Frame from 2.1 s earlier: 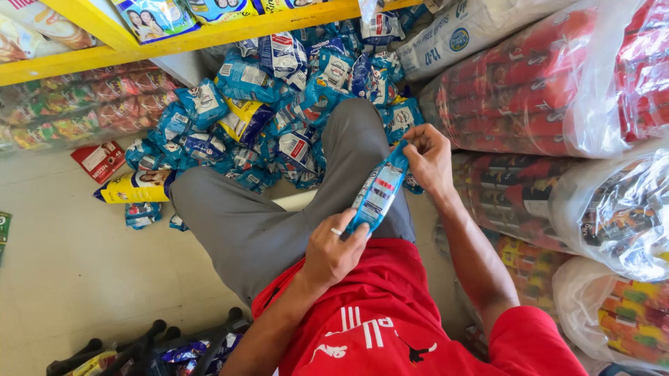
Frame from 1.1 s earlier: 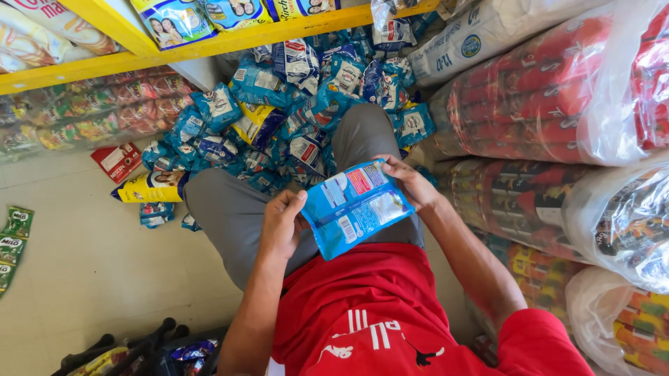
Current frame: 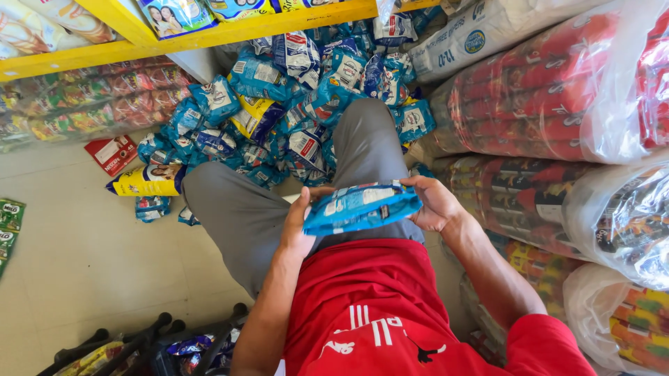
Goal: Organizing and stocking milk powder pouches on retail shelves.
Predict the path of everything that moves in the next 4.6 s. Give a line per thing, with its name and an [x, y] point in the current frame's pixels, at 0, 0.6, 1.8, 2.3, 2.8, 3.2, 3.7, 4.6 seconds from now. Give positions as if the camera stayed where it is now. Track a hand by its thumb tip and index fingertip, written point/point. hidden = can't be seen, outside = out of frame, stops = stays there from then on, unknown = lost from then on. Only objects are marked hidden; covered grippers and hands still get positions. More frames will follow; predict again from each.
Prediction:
light blue Bear Brand milk powder pouch: [362, 208] [375, 201] [374, 197] [376, 197] [370, 197] stops
left hand: [303, 190]/[332, 190] [350, 211]/[345, 193] [399, 226]/[395, 205] [363, 221]/[358, 208] [336, 221]/[333, 211] [318, 209]/[310, 202] [324, 209]/[322, 208] [323, 220]/[316, 214]
right hand: [405, 179]/[385, 186] [424, 175]/[412, 166] [407, 196]/[402, 182] [407, 189]/[404, 178] [407, 187]/[403, 178] [411, 188]/[407, 180] [420, 190]/[411, 184] [424, 189]/[419, 187]

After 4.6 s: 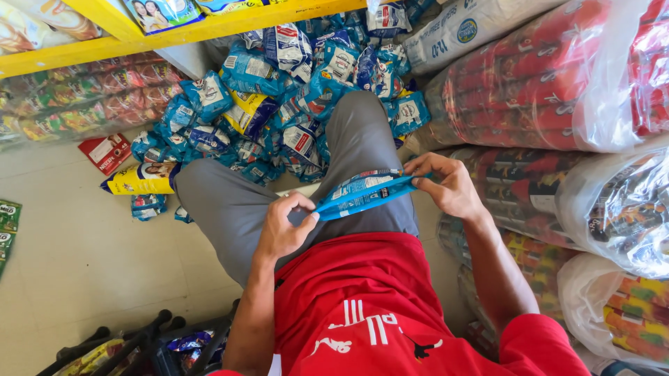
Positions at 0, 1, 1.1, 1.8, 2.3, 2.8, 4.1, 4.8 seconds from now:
light blue Bear Brand milk powder pouch: [364, 194] [323, 177] [323, 179] [320, 185] [280, 157] [283, 159] outside outside
left hand: [318, 215]/[310, 210] [321, 197]/[318, 170] [322, 198]/[319, 174] [312, 197]/[320, 178] [278, 168]/[274, 146] [275, 163]/[277, 146] outside outside
right hand: [418, 181]/[413, 179] [358, 147]/[361, 136] [359, 144]/[361, 143] [354, 135]/[353, 139] [340, 182]/[342, 170] [345, 179]/[347, 181] outside outside

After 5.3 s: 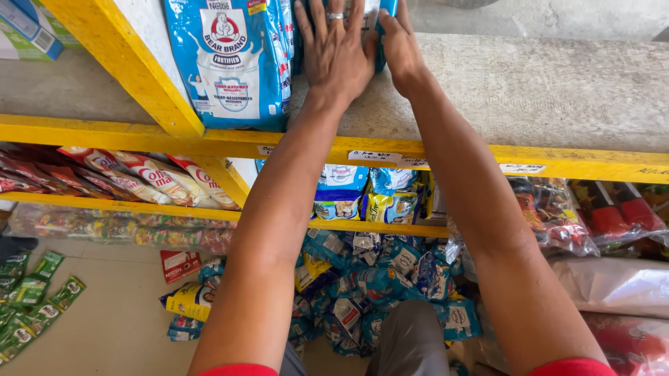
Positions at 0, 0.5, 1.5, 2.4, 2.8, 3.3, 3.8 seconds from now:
light blue Bear Brand milk powder pouch: [353, 21] [351, 19] [361, 10] [363, 9] [359, 14] [356, 16] [349, 16]
left hand: [374, 34]/outside [388, 40]/outside [368, 52]/outside [389, 49]/outside [387, 30]/outside [383, 30]/outside [379, 14]/outside
right hand: [383, 16]/outside [393, 9]/outside [379, 17]/outside [404, 3]/outside [397, 16]/[387, 5] [393, 8]/outside outside

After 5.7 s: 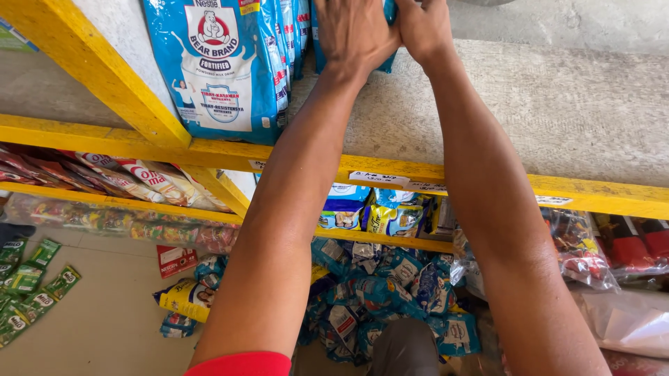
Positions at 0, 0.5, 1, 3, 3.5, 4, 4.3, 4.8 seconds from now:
light blue Bear Brand milk powder pouch: [355, 19] [352, 22] [363, 38] hidden hidden hidden hidden hidden
right hand: outside/[402, 9] outside/[396, 22] [390, 52]/[411, 24] unknown

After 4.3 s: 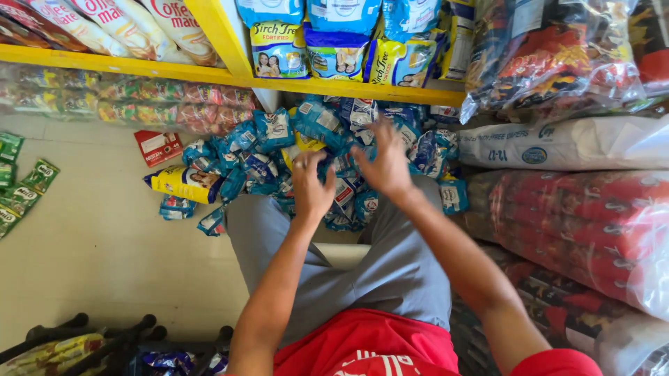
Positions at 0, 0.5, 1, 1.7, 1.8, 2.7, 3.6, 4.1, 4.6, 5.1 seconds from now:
left hand: [334, 167]/[325, 155] [340, 218]/[332, 207] [340, 222]/[332, 208] [340, 220]/[331, 207] [338, 219]/[331, 206] stops
right hand: [356, 150]/[370, 125] [340, 219]/[346, 212] [342, 214]/[347, 209] [340, 221]/[346, 215] [340, 221]/[345, 214] [340, 219]/[345, 211] [342, 221]/[347, 218] [338, 218]/[342, 216] stops

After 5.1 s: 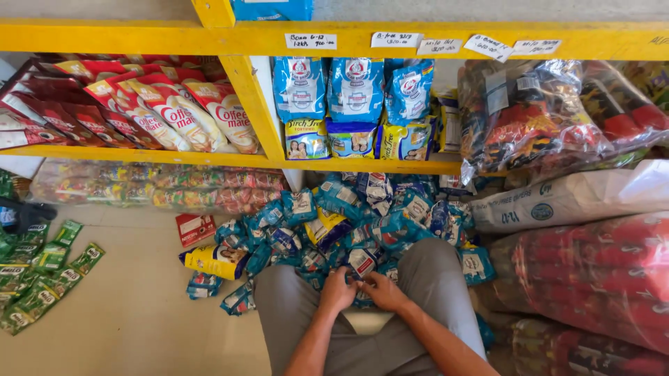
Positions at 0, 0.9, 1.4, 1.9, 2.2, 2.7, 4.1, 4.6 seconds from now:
left hand: [357, 285]/[349, 273] [356, 285]/[350, 274] [357, 285]/[348, 273] [356, 285]/[347, 274] [356, 288]/[346, 275] [357, 289]/[347, 278] [350, 274]/[343, 268] [334, 266]/[328, 270]
right hand: [358, 285]/[362, 282] [359, 286]/[362, 283] [358, 285]/[361, 283] [357, 285]/[360, 283] [357, 288]/[360, 285] [358, 290]/[360, 287] [355, 270]/[357, 270] [357, 252]/[362, 248]

